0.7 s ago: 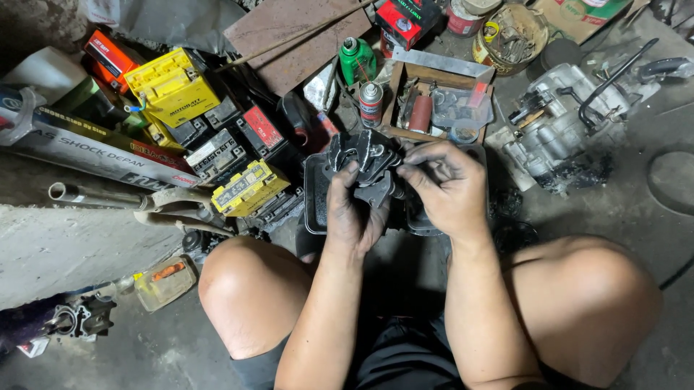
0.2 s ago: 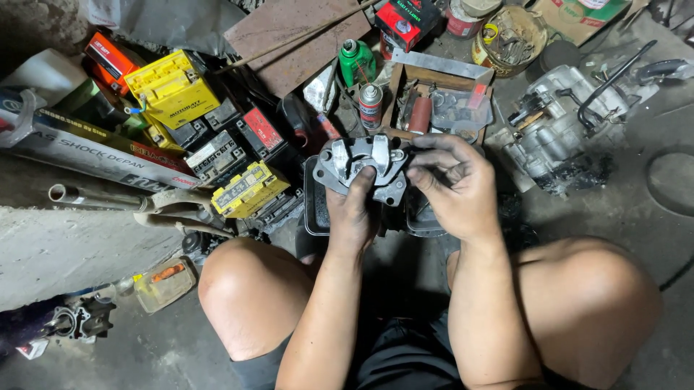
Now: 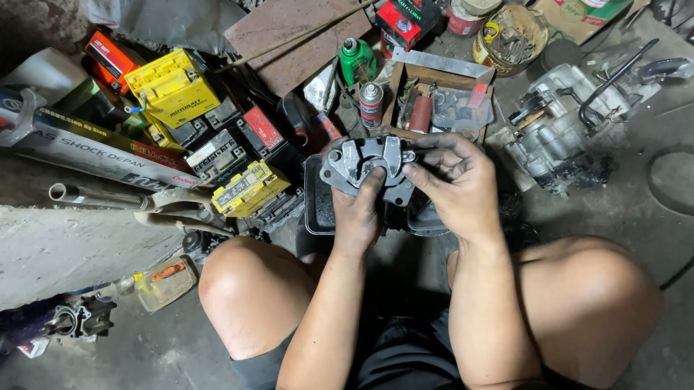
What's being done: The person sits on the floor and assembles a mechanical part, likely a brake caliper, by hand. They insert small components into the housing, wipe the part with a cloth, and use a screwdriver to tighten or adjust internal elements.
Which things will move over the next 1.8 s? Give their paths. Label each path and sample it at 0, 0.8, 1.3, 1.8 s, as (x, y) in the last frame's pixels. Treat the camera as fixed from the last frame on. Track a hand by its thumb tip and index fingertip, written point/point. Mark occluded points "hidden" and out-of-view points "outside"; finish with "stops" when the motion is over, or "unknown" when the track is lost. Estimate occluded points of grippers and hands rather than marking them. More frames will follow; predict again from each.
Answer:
left hand: (386, 176)/(354, 146) (356, 165)/(365, 162) (360, 153)/(365, 158) (356, 151)/(356, 154)
right hand: (407, 168)/(420, 139) (406, 170)/(418, 157) (408, 159)/(409, 161) (407, 159)/(407, 157)

